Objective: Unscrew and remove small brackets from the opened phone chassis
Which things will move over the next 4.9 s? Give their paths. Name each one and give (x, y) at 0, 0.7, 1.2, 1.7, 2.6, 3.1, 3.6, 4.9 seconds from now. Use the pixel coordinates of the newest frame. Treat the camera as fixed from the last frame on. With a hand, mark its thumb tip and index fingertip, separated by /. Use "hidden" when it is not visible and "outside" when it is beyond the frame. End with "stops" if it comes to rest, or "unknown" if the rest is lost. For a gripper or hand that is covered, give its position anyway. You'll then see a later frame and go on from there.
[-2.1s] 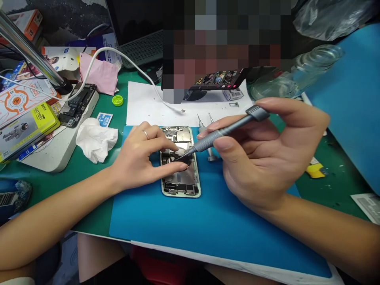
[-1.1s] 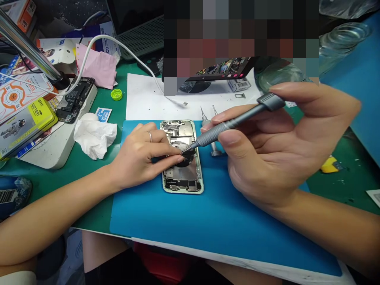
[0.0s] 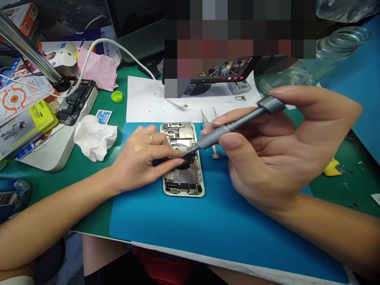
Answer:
right hand: (212, 144)/(280, 97) (211, 139)/(274, 96) (213, 141)/(271, 94) (211, 139)/(277, 93) (208, 139)/(275, 97) (207, 140)/(274, 97) (210, 141)/(279, 99) (211, 141)/(271, 98)

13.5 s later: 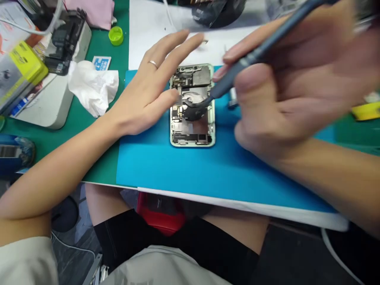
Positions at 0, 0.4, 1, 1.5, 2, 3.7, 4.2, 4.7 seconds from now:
gray precision screwdriver: (252, 59) (324, 40) (271, 80) (256, 82) (264, 78) (265, 109) stops
left hand: (185, 96)/(207, 43) (170, 93)/(167, 34) (156, 124)/(149, 98) (157, 122)/(148, 91) (151, 125)/(143, 94) (256, 210)/(301, 173) (243, 202)/(272, 167) (264, 222)/(276, 197)

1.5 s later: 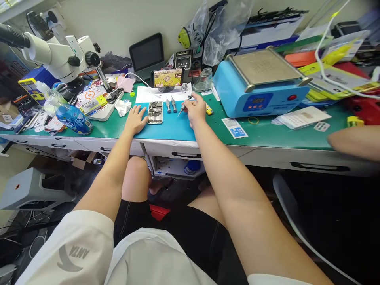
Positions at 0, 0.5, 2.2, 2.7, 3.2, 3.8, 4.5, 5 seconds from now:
left hand: (147, 117)/(145, 108) (145, 117)/(144, 108) (170, 131)/(185, 123) (169, 132)/(181, 125) (167, 128)/(173, 126) (150, 104)/(153, 102) (155, 105)/(156, 103) (156, 103)/(159, 104)

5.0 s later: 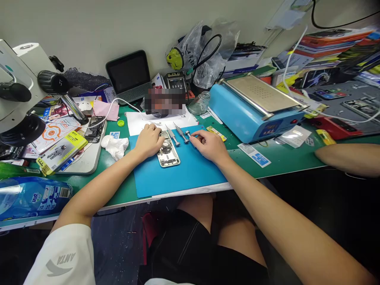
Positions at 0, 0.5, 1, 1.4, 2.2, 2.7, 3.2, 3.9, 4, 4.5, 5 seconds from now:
dark gray precision screwdriver: (181, 133) (181, 133) (181, 133) (181, 133) (181, 133) (184, 132) (194, 124) (178, 128) (179, 129) stops
left hand: (160, 135)/(160, 134) (160, 136)/(162, 133) (162, 136)/(164, 133) (162, 135)/(164, 133) (163, 136)/(164, 134) (163, 136)/(164, 134) (162, 136)/(164, 134) (163, 136)/(164, 134) (163, 136)/(164, 134) (163, 136)/(164, 134) (157, 132)/(162, 124)
right hand: (191, 138)/(191, 138) (190, 140)/(190, 135) (190, 136)/(191, 135) (188, 126)/(186, 128) (184, 137)/(180, 134) (182, 138)/(179, 134) (191, 128)/(187, 121) (184, 133)/(175, 131) (183, 134)/(176, 132) (183, 136)/(179, 137) (184, 135)/(180, 137)

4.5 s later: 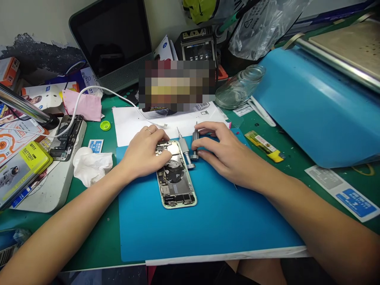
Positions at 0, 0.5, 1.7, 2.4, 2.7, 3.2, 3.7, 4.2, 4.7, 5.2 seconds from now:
dark gray precision screwdriver: (195, 140) (196, 141) (226, 136) (226, 138) (222, 139) stops
left hand: (165, 152)/(167, 145) (155, 145)/(165, 129) (162, 149)/(169, 143) stops
right hand: (198, 150)/(191, 149) (201, 151)/(194, 152) (222, 140)/(243, 115) (210, 149)/(234, 115) (208, 150)/(227, 117) (205, 152)/(225, 117) (208, 154)/(226, 119) stops

